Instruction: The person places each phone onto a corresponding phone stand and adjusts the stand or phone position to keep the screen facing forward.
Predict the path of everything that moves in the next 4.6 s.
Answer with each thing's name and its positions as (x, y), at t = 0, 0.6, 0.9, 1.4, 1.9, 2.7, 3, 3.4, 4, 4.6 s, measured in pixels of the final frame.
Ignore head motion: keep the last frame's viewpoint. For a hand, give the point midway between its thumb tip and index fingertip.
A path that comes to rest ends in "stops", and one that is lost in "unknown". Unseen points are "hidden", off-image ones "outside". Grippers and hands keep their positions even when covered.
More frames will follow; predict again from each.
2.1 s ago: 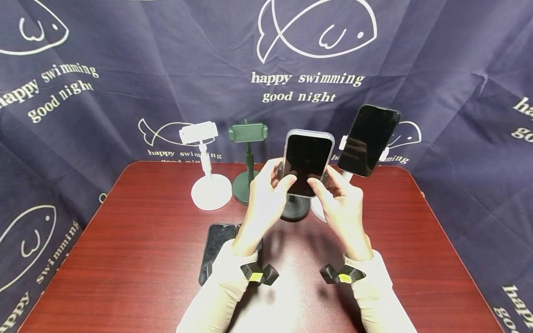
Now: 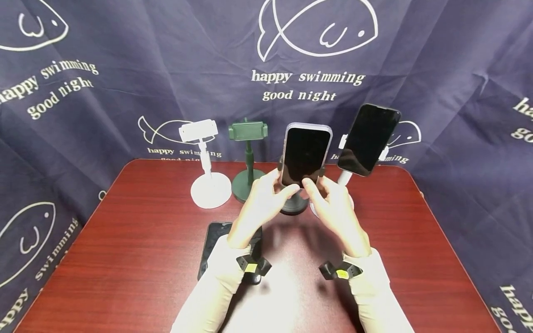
green phone stand: (250, 162) (250, 162) (250, 162) (250, 162) (249, 164) (250, 167) (249, 172) (245, 176) (241, 177) (236, 177)
white phone stand: (206, 163) (206, 163) (206, 163) (206, 163) (206, 163) (206, 163) (201, 151) (196, 156) (195, 158) (190, 159)
left hand: (301, 185) (281, 182) (267, 185) (242, 156) (238, 133) (243, 143) (241, 149) (236, 156) (231, 160) (224, 159)
right hand: (310, 188) (294, 201) (276, 207) (261, 200) (253, 196) (259, 202) (259, 206) (255, 211) (252, 210) (247, 212)

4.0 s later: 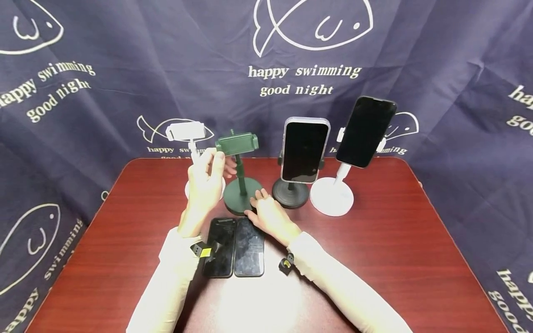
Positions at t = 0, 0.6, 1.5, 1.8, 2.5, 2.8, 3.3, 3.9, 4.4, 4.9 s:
left hand: (230, 157) (223, 156) (227, 157) (232, 164) (247, 213) (249, 220) (250, 219) (250, 223) stops
right hand: (252, 206) (248, 207) (248, 205) (250, 207) (257, 234) (264, 247) (265, 260) stops

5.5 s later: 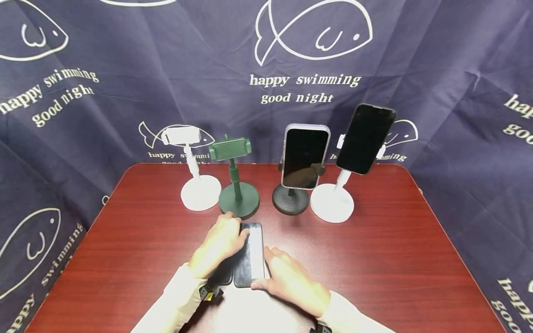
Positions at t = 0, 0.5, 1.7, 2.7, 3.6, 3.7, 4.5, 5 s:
black smartphone: (249, 254) (249, 255) (245, 240) (247, 229) (257, 215) stops
left hand: (248, 230) (250, 223) (241, 213) (246, 208) (258, 225) stops
right hand: (260, 272) (259, 272) (255, 257) (259, 245) (267, 231) (268, 230) (276, 225) (272, 230)

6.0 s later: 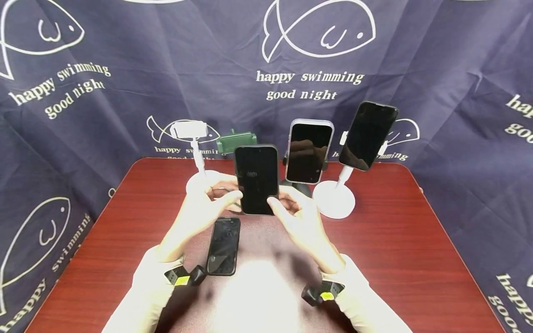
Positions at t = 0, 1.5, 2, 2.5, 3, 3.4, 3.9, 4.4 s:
green phone stand: (232, 155) (240, 182) stops
black smartphone: (257, 179) (242, 142) (237, 139) (234, 140) stops
left hand: (246, 190) (228, 143) stops
right hand: (274, 198) (257, 160) (254, 155) stops

